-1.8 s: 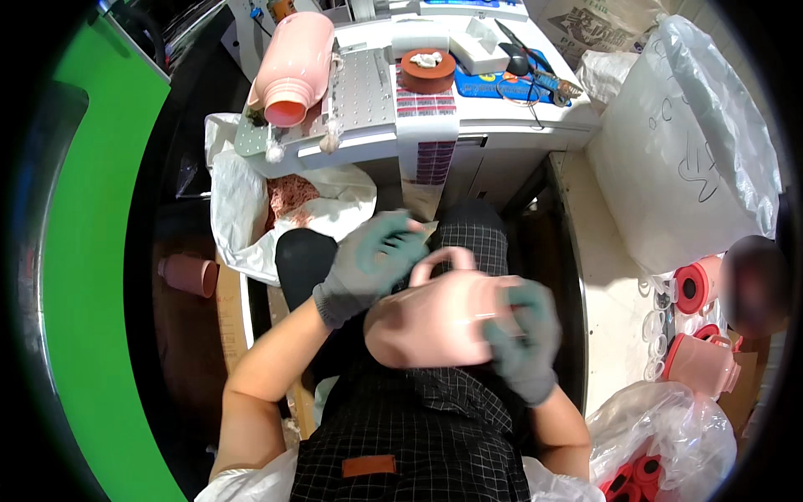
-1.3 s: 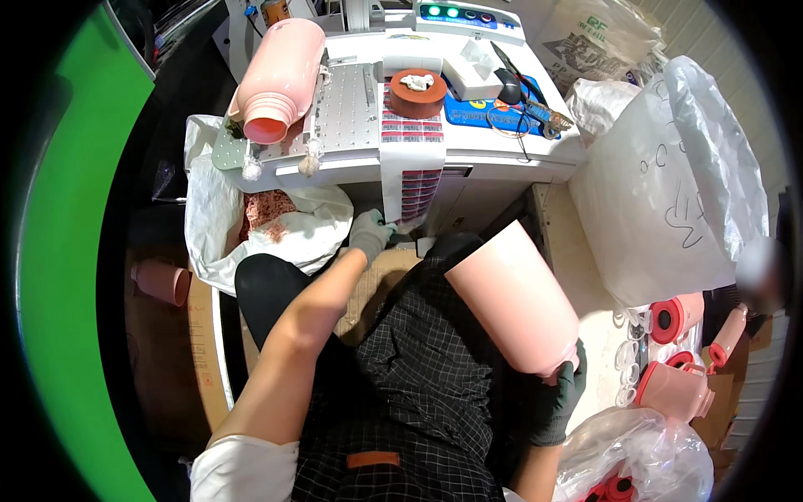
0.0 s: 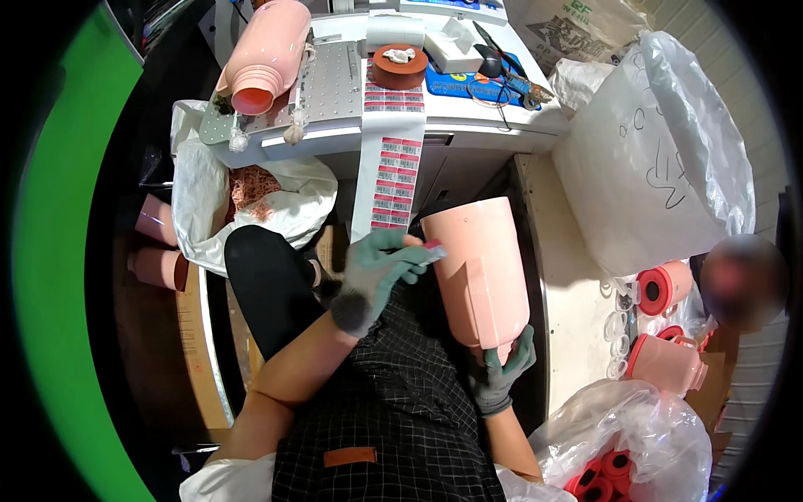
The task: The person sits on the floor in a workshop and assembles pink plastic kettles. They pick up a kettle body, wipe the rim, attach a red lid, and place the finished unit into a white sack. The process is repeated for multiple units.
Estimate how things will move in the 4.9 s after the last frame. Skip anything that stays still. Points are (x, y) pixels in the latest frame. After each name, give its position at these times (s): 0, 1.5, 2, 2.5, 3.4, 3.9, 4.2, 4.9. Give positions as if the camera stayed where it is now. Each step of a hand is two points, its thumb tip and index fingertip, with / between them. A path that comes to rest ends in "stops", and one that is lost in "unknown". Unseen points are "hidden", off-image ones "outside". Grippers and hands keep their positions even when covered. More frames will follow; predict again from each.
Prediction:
pink kettle body: (478, 274) (448, 274) (435, 264) (433, 265) (493, 226) (328, 69) (250, 51) (264, 52)
pink kettle body: (267, 55) (267, 55) (267, 55) (267, 55) (276, 49) (251, 284) (305, 329) (309, 320)
strip of label stickers: (393, 169) (396, 138) stops
red and grey sticker: (434, 250) (408, 247) (399, 243) (395, 241) (503, 163) (285, 36) hidden hidden
left hand: (414, 249)/(420, 249) (395, 167)/(393, 171) (373, 195)/(371, 179) (390, 199)/(389, 197) (271, 134)/(273, 104) (237, 295)/(182, 259) (290, 312)/(262, 269) (263, 303)/(277, 245)
right hand: (475, 344)/(491, 337) (453, 346)/(434, 343) (461, 341)/(447, 339) (453, 341)/(434, 339) (531, 314)/(560, 252) (380, 159)/(388, 76) (278, 118)/(241, 83) (371, 240)/(380, 194)

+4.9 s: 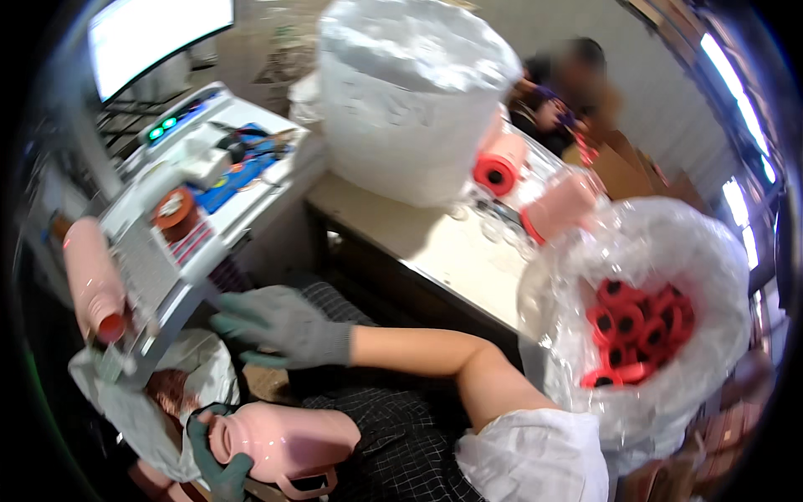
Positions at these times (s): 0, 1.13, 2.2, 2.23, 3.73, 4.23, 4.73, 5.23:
pink kettle body: (286, 443) (262, 376) (301, 379) (301, 378) hidden hidden hidden hidden
red round lid: hidden (605, 305) (345, 324) (346, 321) hidden hidden hidden (495, 260)
left hand: (242, 458)/(211, 413) (202, 407)/(196, 393) (268, 408)/(269, 410) (265, 407)/(266, 409) (267, 407)/(232, 399) (206, 495)/outside outside (223, 469)/(215, 451)
right hand: (253, 356)/(226, 323) (614, 299)/(613, 288) (372, 348)/(354, 304) (371, 344)/(354, 301) (543, 206)/(535, 199) (415, 222)/(411, 208) (315, 284)/(308, 274) (303, 459)/(235, 434)

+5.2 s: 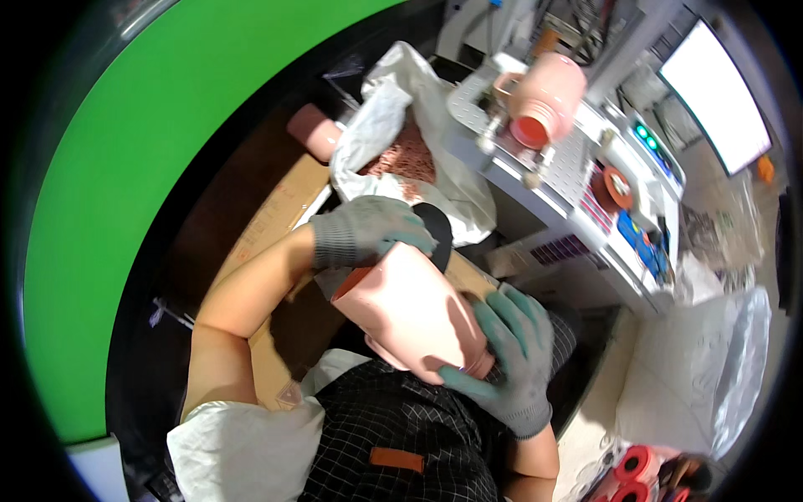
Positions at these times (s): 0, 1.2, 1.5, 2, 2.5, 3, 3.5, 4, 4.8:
pink kettle body: (412, 314) (431, 340) (424, 333) (467, 320) (503, 358) (471, 344) (499, 352) (525, 373) (543, 365)
left hand: (401, 255)/(422, 249) (461, 267)/(479, 249) (389, 170)/(396, 155) (394, 198)/(400, 173) (499, 399)/(549, 339) (503, 413)/(557, 372) (466, 411)/(513, 372) (491, 342)/(529, 306) (531, 344)/(561, 308)
right hand: (447, 362)/(485, 300) (423, 356)/(479, 293) (416, 358)/(476, 294) (482, 308)/(481, 277) (557, 372)/(557, 356) (516, 405)/(523, 392) (526, 271)/(559, 242) (557, 441)/(557, 439) (576, 480)/(575, 482)

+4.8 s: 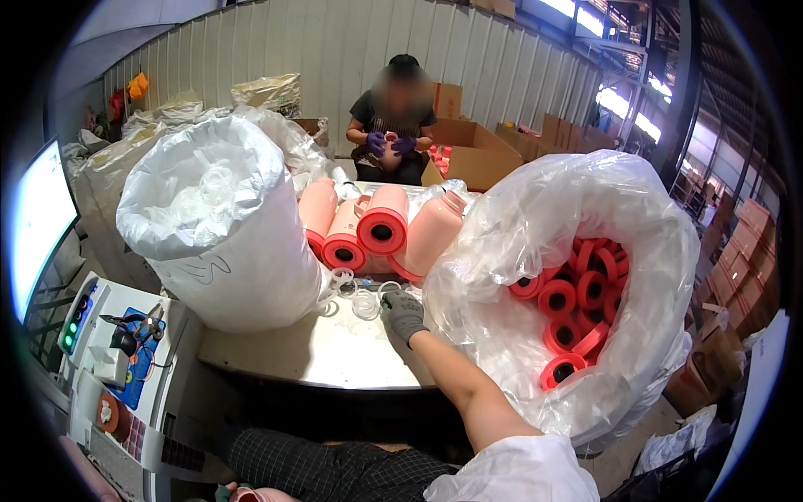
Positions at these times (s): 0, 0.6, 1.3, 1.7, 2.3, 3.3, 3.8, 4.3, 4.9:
pink kettle body: (261, 496) outside outside outside outside (280, 425) (277, 429) (280, 438) (273, 437)
white plastic ring: (390, 294) (237, 462) hidden hidden hidden hidden hidden hidden hidden
red and grey sticker: hidden hidden hidden hidden hidden hidden hidden (159, 395) (193, 433)
left hand: (258, 491)/(218, 468) outside/(236, 491) outside outside outside/(311, 495) (173, 457)/(143, 453) (176, 460)/(167, 457) (173, 417)/(156, 404) (139, 437)/(129, 431)
right hand: (385, 302)/(388, 299) (256, 473)/(252, 462) outside outside (345, 464)/(332, 449) (343, 454)/(322, 395) (342, 460)/(324, 401) (342, 477)/(323, 417) (335, 475)/(317, 419)

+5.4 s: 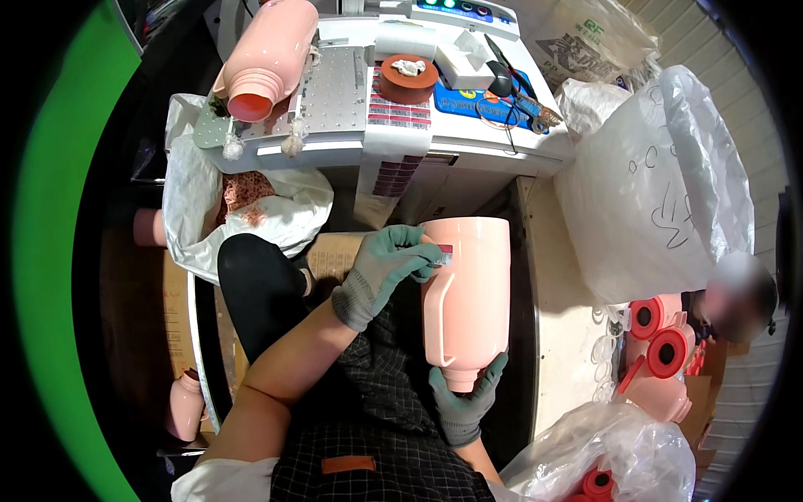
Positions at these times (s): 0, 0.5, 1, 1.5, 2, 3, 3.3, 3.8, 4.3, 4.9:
pink kettle body: (270, 55) (270, 55) (270, 55) (270, 55) (270, 55) (183, 239) (271, 359) (271, 359) (318, 341) (348, 326)
pink kettle body: (465, 299) (460, 291) (365, 274) (389, 348) (378, 262) (394, 91) (268, 43) (259, 47) (270, 54) (270, 54)
red and grey sticker: (443, 255) (452, 244) (327, 245) (375, 373) (356, 212) (344, 37) hidden hidden hidden hidden
left hand: (433, 254)/(436, 251) (385, 262)/(376, 245) (361, 312)/(377, 257) (347, 379)/(377, 297) (355, 278)/(360, 252) (213, 266)/(180, 225) (281, 344)/(254, 290) (279, 343)/(258, 282) (269, 297)/(285, 246) (318, 285)/(324, 228)
right hand: (436, 372)/(505, 350) (449, 371)/(510, 339) (585, 453)/(583, 448) (576, 485)/(594, 488) (378, 365)/(448, 296) (404, 191)/(474, 101) (273, 108)/(265, 36) (240, 121)/(238, 57) (403, 288)/(442, 250) (547, 494)/(552, 501)

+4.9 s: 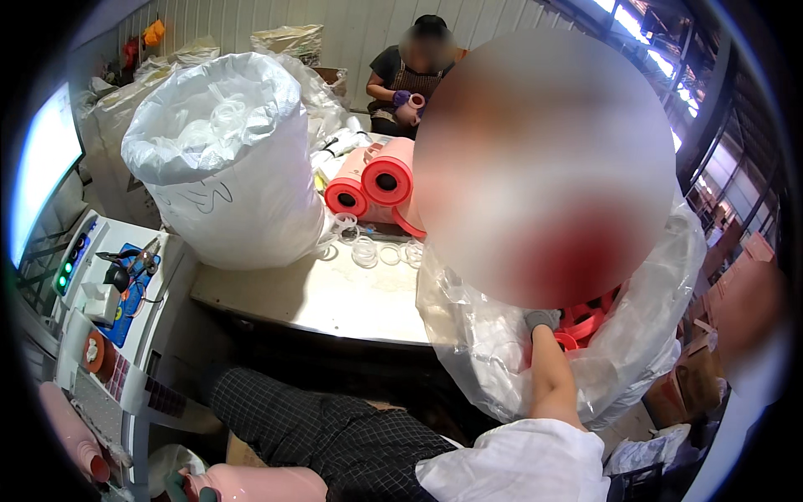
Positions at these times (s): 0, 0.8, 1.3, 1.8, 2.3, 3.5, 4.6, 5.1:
pink kettle body: (257, 484) (201, 478) (223, 468) (225, 467) (243, 448) hidden hidden hidden
pink kettle body: hidden hidden hidden hidden hidden hidden outside (255, 487)
red round lid: hidden (267, 382) (215, 412) (235, 403) (268, 377) hidden hidden hidden
left hand: (212, 492)/(181, 468) outside (235, 501)/(233, 489) outside outside/(218, 486) unknown
right hand: (531, 308)/(544, 301) (277, 384)/(265, 368) (244, 433)/(206, 405) (257, 413)/(233, 395) (277, 370)/(267, 384) (217, 431)/(211, 431) outside (279, 474)/(273, 471)

